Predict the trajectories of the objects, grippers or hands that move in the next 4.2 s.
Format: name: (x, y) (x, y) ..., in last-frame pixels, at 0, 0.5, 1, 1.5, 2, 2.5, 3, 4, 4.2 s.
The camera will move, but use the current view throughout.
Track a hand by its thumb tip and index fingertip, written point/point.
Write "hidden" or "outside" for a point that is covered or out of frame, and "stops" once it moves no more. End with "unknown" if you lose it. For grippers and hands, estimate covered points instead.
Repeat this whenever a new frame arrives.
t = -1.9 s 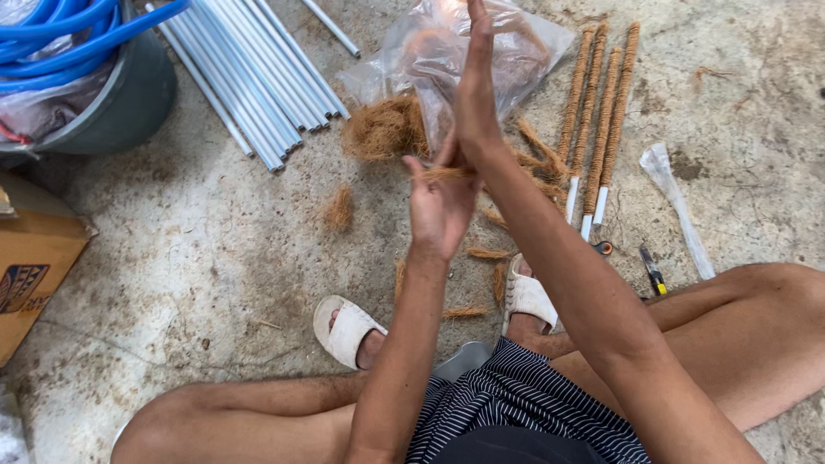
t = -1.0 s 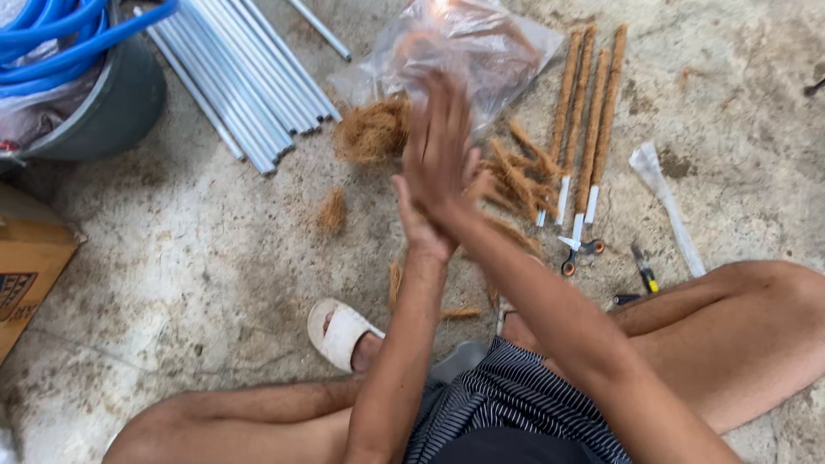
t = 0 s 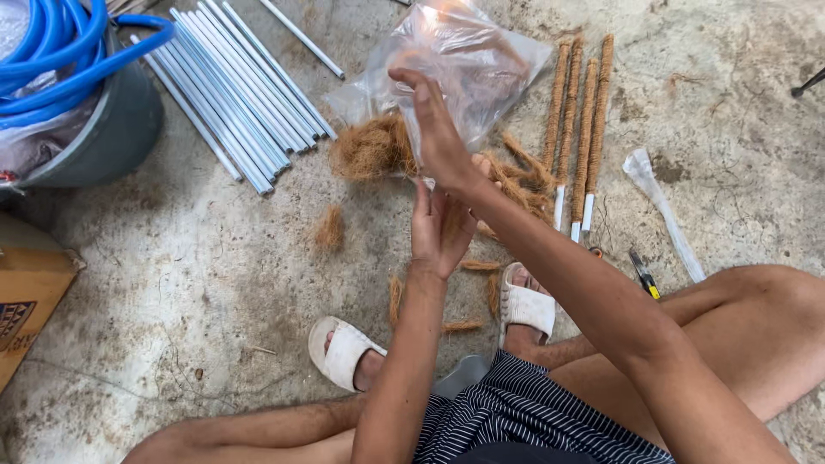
long rolled coconut fiber strand: (450, 219) (444, 154) (432, 159) (422, 164) (412, 169) (302, 237) (307, 246) (323, 276) (323, 276)
coconut fiber clump: (329, 229) (329, 229) (329, 229) (329, 229) (329, 229) (329, 229) (359, 211) (423, 171) (426, 180)
left hand: (415, 173)/(461, 156) (440, 169)/(429, 143) (397, 168)/(404, 148) (383, 176)/(429, 154) (386, 167)/(407, 153) (312, 237)/(306, 233) (292, 253)/(274, 246) (427, 174)/(412, 162) (407, 172)/(416, 155)
right hand: (428, 83)/(402, 63) (480, 121)/(443, 138) (455, 144)/(420, 132) (423, 126)/(440, 78) (444, 144)/(433, 157) (427, 242)/(430, 245) (356, 233)/(321, 223) (426, 194)/(429, 157) (432, 204)/(426, 174)

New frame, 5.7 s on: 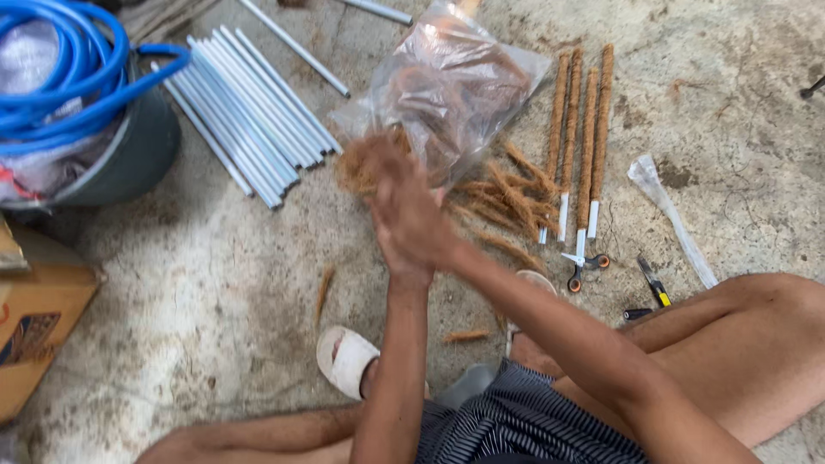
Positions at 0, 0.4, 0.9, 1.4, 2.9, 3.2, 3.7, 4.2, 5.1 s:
coconut fiber clump: hidden hidden hidden hidden hidden hidden (433, 165) (431, 171) (426, 183)
left hand: (371, 199)/(400, 165) (379, 188)/(413, 155) (374, 188)/(420, 159) (362, 192)/(394, 163) (372, 190)/(420, 161) (372, 190)/(419, 163) (393, 182)/(440, 165) (375, 194)/(411, 164) (430, 188)/(449, 182)
right hand: (387, 162)/(400, 105) (399, 134)/(408, 85) (424, 116)/(430, 77) (362, 169)/(377, 110) (419, 131)/(422, 93) (417, 122)/(419, 79) (444, 101)/(438, 76) (398, 155)/(393, 106) (428, 129)/(417, 106)

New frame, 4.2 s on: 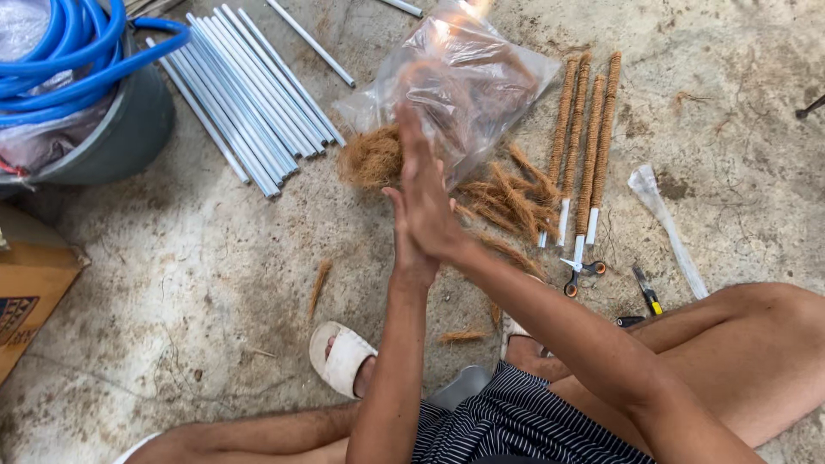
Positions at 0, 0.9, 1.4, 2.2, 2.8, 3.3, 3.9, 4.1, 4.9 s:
coconut fiber clump: (446, 169) (441, 181) (453, 193) (419, 178) (429, 169) (431, 168) stops
left hand: (391, 190)/(426, 161) (445, 187)/(464, 181) (450, 195)/(461, 210) (402, 174)/(422, 159) (431, 178)/(421, 174) (430, 180)/(424, 172) stops
right hand: (420, 152)/(415, 100) (449, 126)/(438, 102) (459, 186)/(455, 184) (428, 198)/(427, 190) (440, 181)/(439, 177) stops

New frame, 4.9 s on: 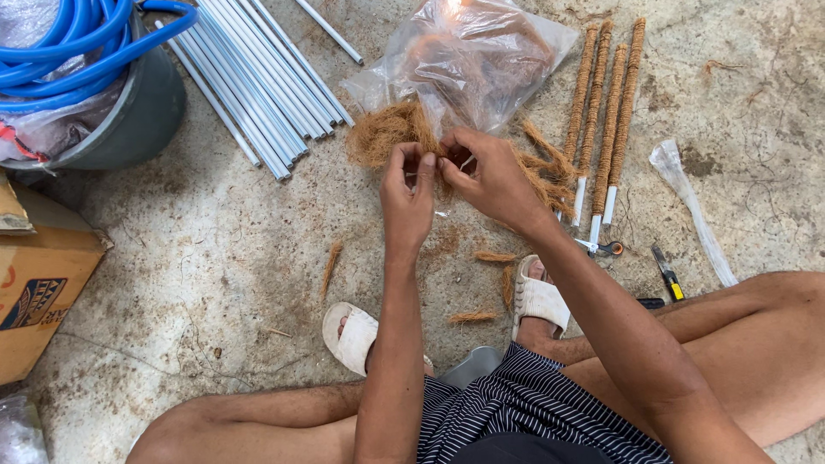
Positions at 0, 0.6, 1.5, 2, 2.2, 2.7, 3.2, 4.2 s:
coconut fiber clump: (429, 142) (420, 153) (434, 152) (434, 152) (435, 150) (435, 149) (432, 161) (443, 173)
left hand: (431, 157)/(428, 154) (414, 156)/(411, 155) (432, 157)/(428, 155) (429, 154)/(430, 155) (431, 156)/(429, 156) (429, 158)/(427, 162) (417, 156)/(418, 156) (420, 155)/(439, 148)

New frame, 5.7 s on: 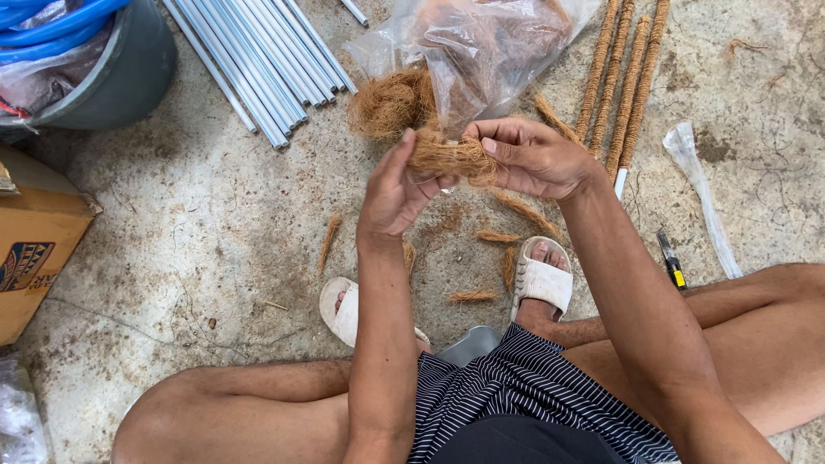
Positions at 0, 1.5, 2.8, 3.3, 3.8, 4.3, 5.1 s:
coconut fiber clump: (451, 157) hidden (451, 134) (438, 126) (406, 156) (411, 160) (420, 165)
left hand: (406, 136)/(436, 137) (441, 145)/(468, 107) (450, 138)/(471, 133) (443, 134)/(447, 104) (379, 121)/(389, 90) (374, 138)/(417, 97) (373, 142)/(388, 144)
right hand: (485, 146)/(461, 148) (490, 89)/(466, 60) (462, 97)/(449, 81) (449, 124)/(446, 115) (420, 161)/(413, 153) (415, 100)/(417, 42) (444, 156)/(434, 164)

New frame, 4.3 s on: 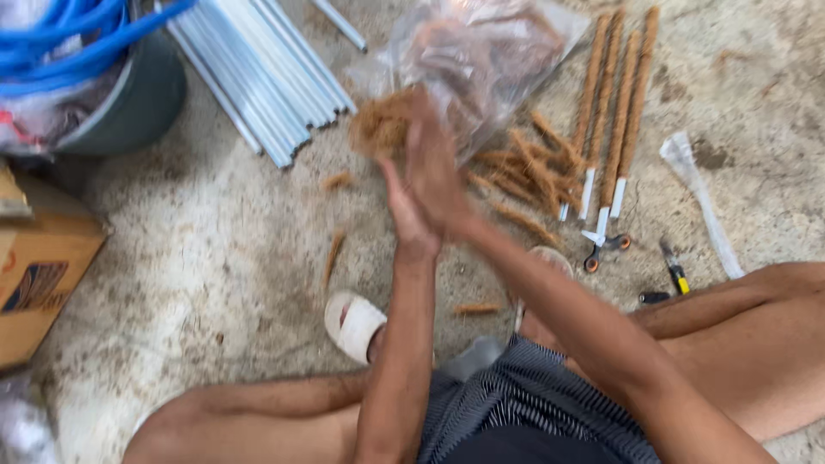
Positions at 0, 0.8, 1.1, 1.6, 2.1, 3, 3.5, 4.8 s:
coconut fiber clump: (416, 175) (425, 180) (423, 179) (395, 219) (374, 248) (374, 248) (374, 248) hidden
small coconut fiber tuft: (336, 182) (336, 182) (336, 182) (336, 182) (336, 182) (356, 188) (372, 173) (412, 44)
left hand: (377, 155)/(418, 115) (377, 159)/(392, 160) (380, 151)/(399, 156) (381, 164)/(397, 154) (361, 205)/(358, 199) (346, 208)/(339, 198) (356, 204)/(361, 205) (396, 101)/(406, 113)
right hand: (414, 118)/(416, 64) (446, 171)/(437, 178) (436, 171)/(438, 174) (389, 192)/(388, 141) (507, 248)/(500, 223) (493, 279)/(470, 240) (450, 193)/(453, 191) (413, 102)/(413, 97)

